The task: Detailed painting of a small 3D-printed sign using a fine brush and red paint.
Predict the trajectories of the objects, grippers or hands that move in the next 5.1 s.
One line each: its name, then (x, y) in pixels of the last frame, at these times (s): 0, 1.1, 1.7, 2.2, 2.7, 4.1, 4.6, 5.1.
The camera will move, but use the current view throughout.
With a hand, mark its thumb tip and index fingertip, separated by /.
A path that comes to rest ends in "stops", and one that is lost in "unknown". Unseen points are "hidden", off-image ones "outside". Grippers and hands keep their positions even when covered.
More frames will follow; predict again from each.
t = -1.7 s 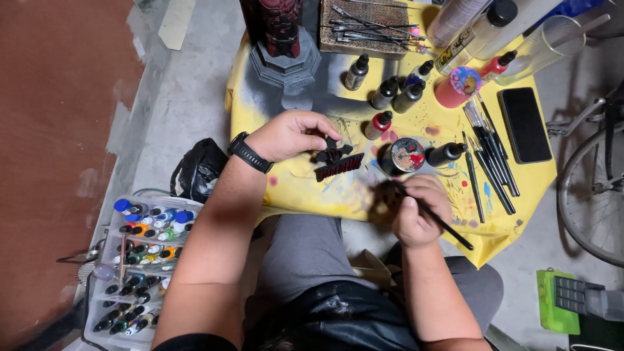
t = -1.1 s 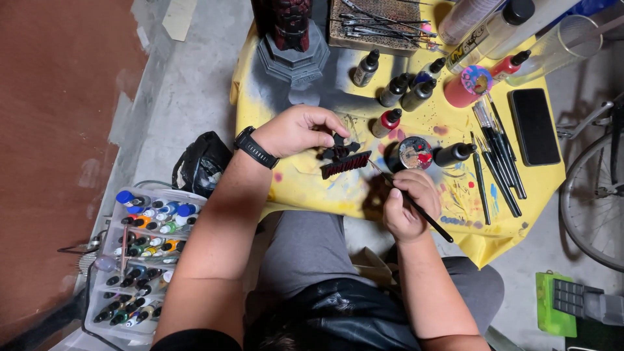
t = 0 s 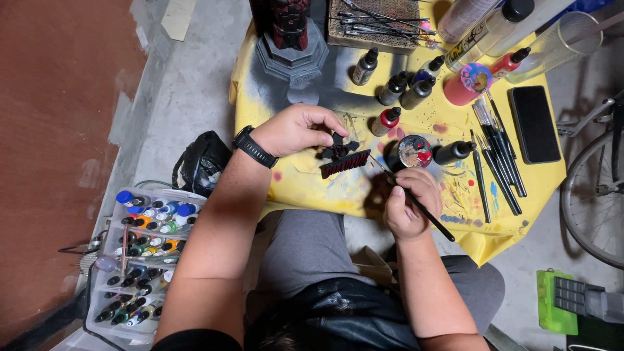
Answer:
small black sign with red lettering: (342, 157) (343, 148) (348, 152) (347, 151) (348, 142) (349, 140) (350, 144) (345, 147)
fine black-handled paintbrush: (412, 199) (456, 209) (466, 210) (463, 206) (464, 208) (460, 206) (465, 204) (470, 201)
right hand: (397, 184)/(399, 181) (445, 199)/(445, 196) (452, 196)/(451, 194) (450, 194)/(450, 192) (449, 194)/(448, 192) (449, 193)/(447, 191) (453, 189)/(451, 188) (463, 184)/(457, 183)

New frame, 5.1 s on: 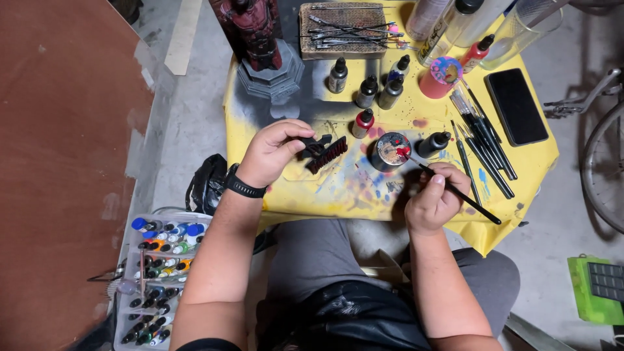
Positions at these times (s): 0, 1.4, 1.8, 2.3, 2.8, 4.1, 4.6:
fine black-handled paintbrush: (453, 189) (379, 198) stops
right hand: (444, 173)/(439, 173) (361, 187)/(362, 180) (358, 185)/(358, 179) (358, 185)/(359, 179) stops

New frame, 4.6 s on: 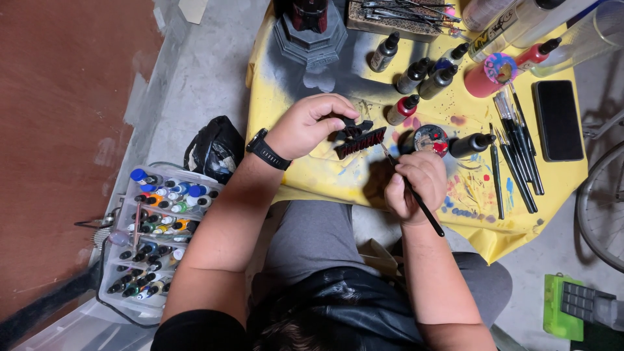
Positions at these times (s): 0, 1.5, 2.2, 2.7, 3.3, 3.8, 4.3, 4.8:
small black sign with red lettering: (358, 137) (358, 138) (358, 138) (358, 137) (357, 138) (357, 135) (349, 119) (349, 120)
fine black-handled paintbrush: (412, 189) (414, 188) (414, 192) (411, 190) (416, 188) (420, 191) (447, 190) (443, 187)
left hand: (346, 123)/(355, 118) (346, 122)/(355, 117) (346, 123)/(355, 118) (346, 122)/(355, 117) (346, 123)/(355, 117) (344, 121)/(354, 114) (332, 119)/(341, 114) (331, 119)/(340, 113)
right hand: (394, 175)/(396, 167) (398, 173)/(399, 166) (396, 176)/(397, 169) (394, 174)/(394, 168) (400, 176)/(402, 169) (406, 180)/(407, 172) (436, 176)/(430, 169) (433, 173)/(428, 169)

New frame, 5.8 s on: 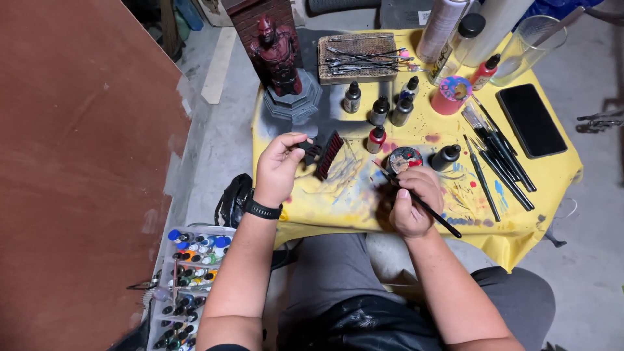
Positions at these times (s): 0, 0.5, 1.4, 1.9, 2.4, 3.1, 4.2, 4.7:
small black sign with red lettering: (323, 154) (326, 157) (330, 171) stops
fine black-handled paintbrush: (416, 198) (416, 198) (421, 197) (465, 200) (470, 196) (426, 206) (380, 203) (381, 203)
left hand: (299, 149)/(303, 135) (304, 151)/(308, 136) (313, 158)/(318, 143) (317, 161)/(326, 147) stops
right hand: (402, 188)/(402, 184) (401, 188)/(401, 184) (405, 183)/(405, 178) (452, 187)/(448, 186) (459, 183)/(457, 185) (405, 195)/(407, 191) (361, 194)/(364, 190) (363, 193)/(366, 189)

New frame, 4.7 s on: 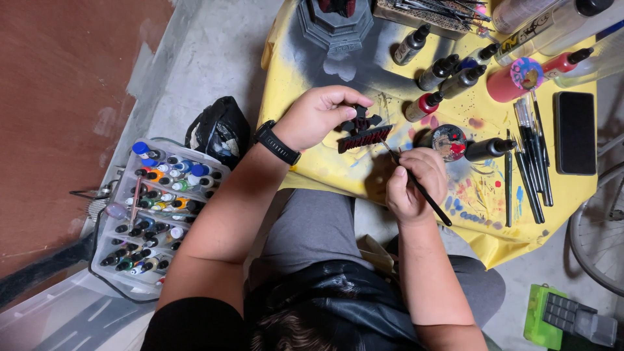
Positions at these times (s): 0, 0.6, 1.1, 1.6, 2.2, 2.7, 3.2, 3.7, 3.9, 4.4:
fine black-handled paintbrush: (416, 183) (415, 184) (416, 185) (414, 184) (413, 184) (414, 184) (495, 205) (503, 199) (499, 203) (416, 177)
right hand: (400, 167)/(401, 162) (397, 167)/(398, 163) (399, 170)/(400, 164) (398, 168)/(399, 164) (396, 167)/(397, 164) (398, 168)/(398, 164) (484, 185)/(481, 185) (490, 180)/(489, 181) (484, 182)/(483, 182) (401, 164)/(404, 158)

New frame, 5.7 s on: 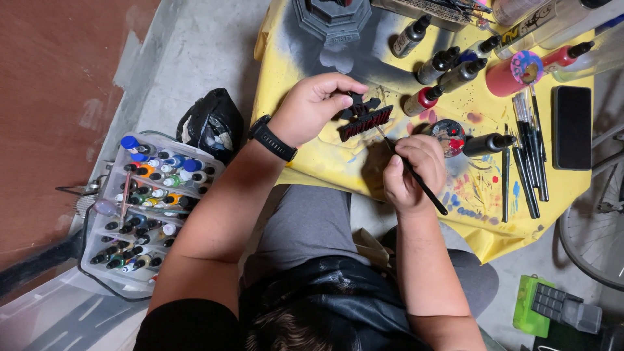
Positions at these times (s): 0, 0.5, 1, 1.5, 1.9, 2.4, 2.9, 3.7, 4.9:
fine black-handled paintbrush: (411, 171) (411, 171) (410, 171) (411, 172) (410, 173) (408, 172) (490, 202) (497, 199) (406, 166)
right hand: (396, 154)/(397, 149) (396, 156)/(397, 151) (396, 156)/(397, 151) (395, 156)/(396, 153) (393, 156)/(394, 152) (392, 156)/(392, 150) (478, 182)/(475, 177) (481, 177)/(477, 175) (391, 152)/(391, 148)

